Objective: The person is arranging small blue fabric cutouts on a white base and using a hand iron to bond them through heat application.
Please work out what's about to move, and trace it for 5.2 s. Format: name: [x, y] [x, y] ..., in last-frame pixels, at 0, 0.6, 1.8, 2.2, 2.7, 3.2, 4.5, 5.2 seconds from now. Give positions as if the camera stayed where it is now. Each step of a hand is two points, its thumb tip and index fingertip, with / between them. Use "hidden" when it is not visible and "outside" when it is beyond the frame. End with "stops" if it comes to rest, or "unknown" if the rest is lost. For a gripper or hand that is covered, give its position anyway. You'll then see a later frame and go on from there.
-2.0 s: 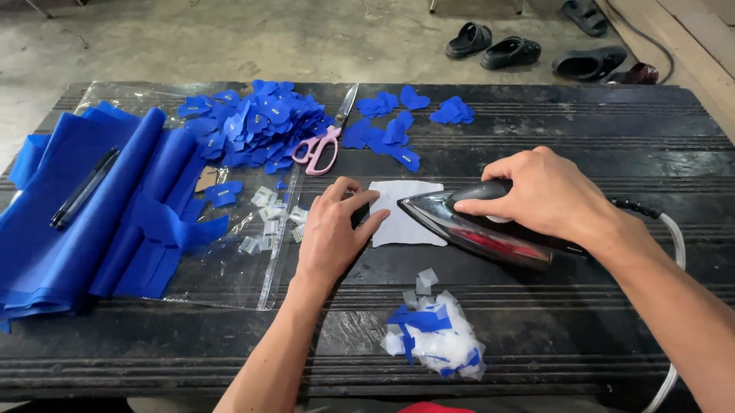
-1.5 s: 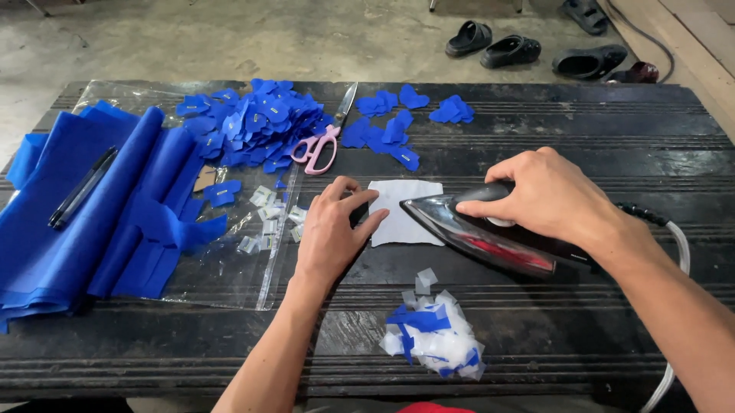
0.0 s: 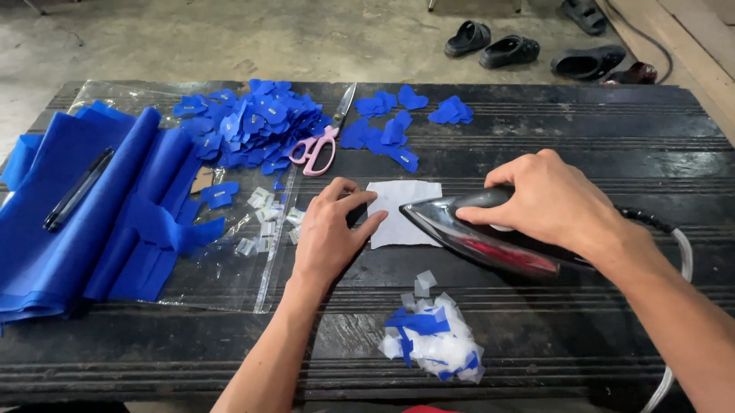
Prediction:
black clothes iron: [500, 233] [496, 232] [520, 97] stops
left hand: [384, 214]/[375, 198] [382, 216]/[374, 200] [383, 214]/[374, 198] [384, 214]/[373, 199] [382, 215]/[374, 200] [379, 209]/[371, 180] [401, 224]/[397, 221] [400, 225]/[397, 219]
right hand: [460, 214]/[490, 190] [457, 211]/[489, 187] [545, 93]/[550, 110] [547, 92]/[550, 111] [542, 98]/[549, 124] [422, 224]/[425, 210] [418, 210]/[423, 215] [421, 210]/[421, 206]

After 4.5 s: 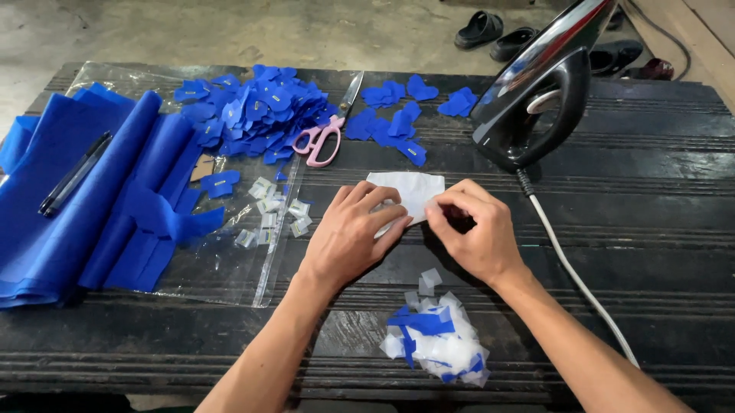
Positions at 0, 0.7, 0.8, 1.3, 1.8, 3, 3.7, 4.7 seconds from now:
white cloth square: [407, 197] [410, 194] [410, 192] [408, 190] [408, 182] [362, 167] [353, 166] [353, 166]
left hand: [407, 220]/[403, 217] [406, 220]/[403, 214] [406, 218]/[402, 214] [399, 208]/[399, 213] [394, 201]/[397, 204] [375, 190]/[374, 187] [400, 216]/[398, 194] [400, 219]/[403, 196]
right hand: [426, 206]/[430, 211] [429, 205]/[428, 202] [434, 205]/[434, 189] [427, 222]/[413, 218] [424, 223]/[413, 216] [417, 217]/[413, 210] [409, 211]/[409, 197] [411, 211]/[410, 200]

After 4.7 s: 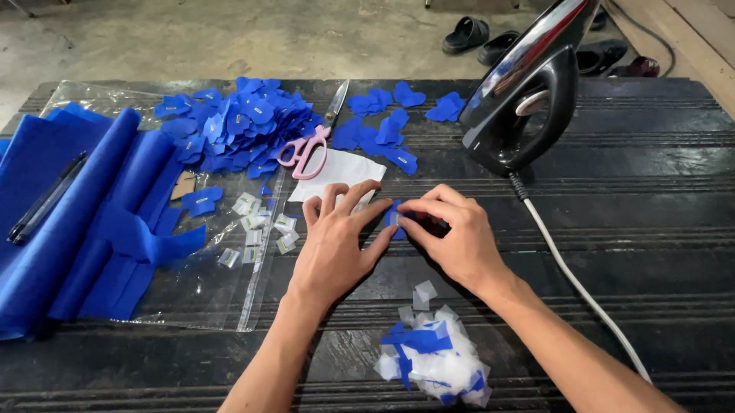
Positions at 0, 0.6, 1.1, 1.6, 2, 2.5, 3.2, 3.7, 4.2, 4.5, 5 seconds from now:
blue fabric cutout with logo: [395, 219] [395, 219] [399, 222] [400, 190] [401, 199] stops
clear backing film square: [397, 219] [419, 250] [420, 277] stops
left hand: [389, 231]/[391, 206] [390, 231]/[391, 208] [393, 226]/[395, 211] [389, 205]/[373, 162] [392, 207]/[380, 173] [393, 212]/[384, 177] [393, 207]/[384, 175] [397, 204]/[380, 171] [389, 199]/[378, 173] [394, 203]/[384, 177] [391, 203]/[384, 179]
right hand: [400, 222]/[399, 210] [425, 247]/[427, 238] [409, 215]/[407, 178] [404, 192]/[414, 160] [407, 202]/[416, 170] [400, 210]/[407, 180] [405, 209]/[405, 184] [401, 209]/[404, 186] [403, 208]/[402, 185] stops

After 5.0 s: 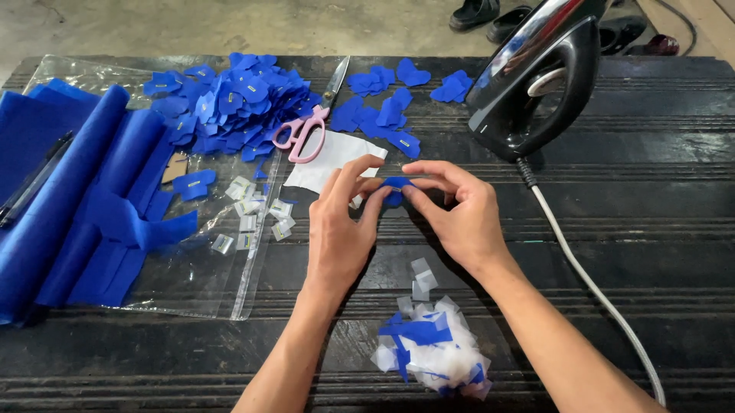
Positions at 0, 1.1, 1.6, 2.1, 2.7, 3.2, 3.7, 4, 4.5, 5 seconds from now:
blue fabric cutout with logo: [403, 142] [403, 142] [397, 142] [385, 174] hidden hidden hidden hidden hidden hidden
plain blue fabric cutout: hidden hidden hidden hidden [385, 117] [385, 117] [385, 117] [383, 123] [393, 120] [395, 189]
left hand: [390, 189]/[382, 164] [345, 154]/[352, 159] [381, 185]/[379, 186] [378, 180]/[375, 140] [201, 83]/[192, 82] [358, 177]/[365, 173] [359, 185]/[364, 182] stops
right hand: [401, 188]/[398, 170] [412, 186]/[400, 178] [406, 164]/[404, 150] [401, 167]/[398, 164] [408, 187]/[403, 185] [398, 158]/[387, 151] [388, 148]/[382, 129] [383, 149]/[375, 130] [398, 144]/[389, 121] [414, 192]/[401, 177]

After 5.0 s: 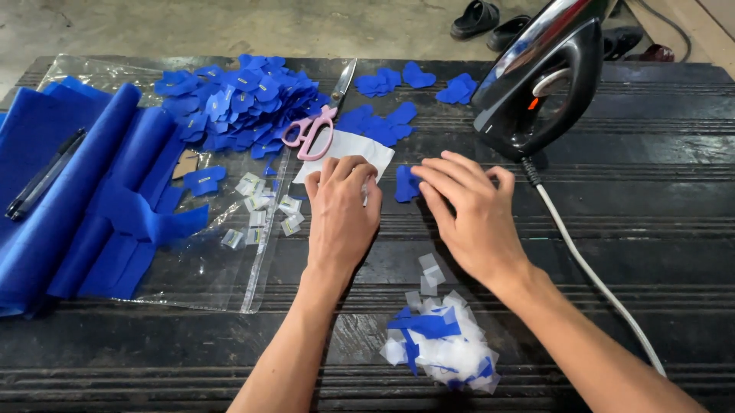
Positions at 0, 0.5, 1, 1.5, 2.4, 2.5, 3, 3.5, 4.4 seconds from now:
small clear transfer label: hidden hidden hidden hidden [298, 181] [312, 174] [406, 206] [422, 196] [421, 197]
left hand: [369, 182]/[376, 180] [372, 183]/[379, 181] [308, 195]/[310, 180] [305, 205]/[298, 194] [290, 179]/[289, 175] [314, 179]/[315, 176] [404, 213]/[405, 204] [297, 219]/[276, 215] [309, 206]/[305, 203]
right hand: [424, 187]/[411, 173] [415, 200]/[411, 197] [413, 204]/[412, 204] [412, 208]/[413, 204] [411, 207]/[411, 203] [413, 201]/[410, 194] [410, 211]/[409, 204] [428, 189]/[427, 194] [426, 191]/[426, 194]

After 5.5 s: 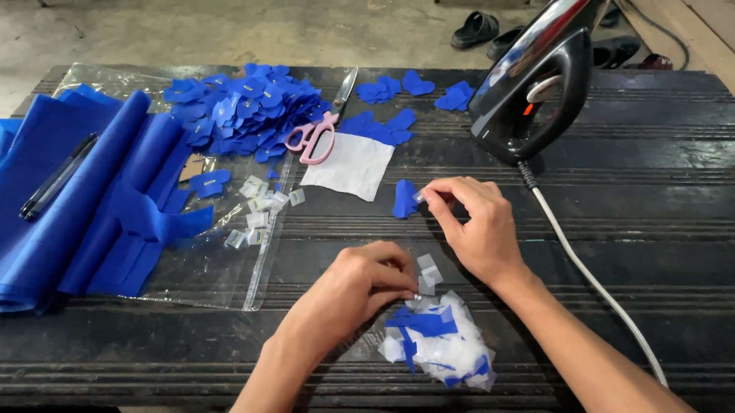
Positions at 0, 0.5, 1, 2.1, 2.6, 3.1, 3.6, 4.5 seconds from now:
left hand: [412, 290]/[413, 297] [426, 297]/[428, 294] [408, 206]/[406, 206] [410, 192]/[412, 173] [414, 194]/[417, 184] [399, 184]/[405, 169] [404, 213]/[402, 189] [401, 217]/[401, 188]
right hand: [428, 195]/[425, 199] [429, 195]/[426, 199] [429, 187]/[429, 189] [417, 202]/[419, 188] [418, 202]/[420, 192] [424, 197]/[428, 190] [421, 197]/[420, 191] [407, 204]/[407, 182]

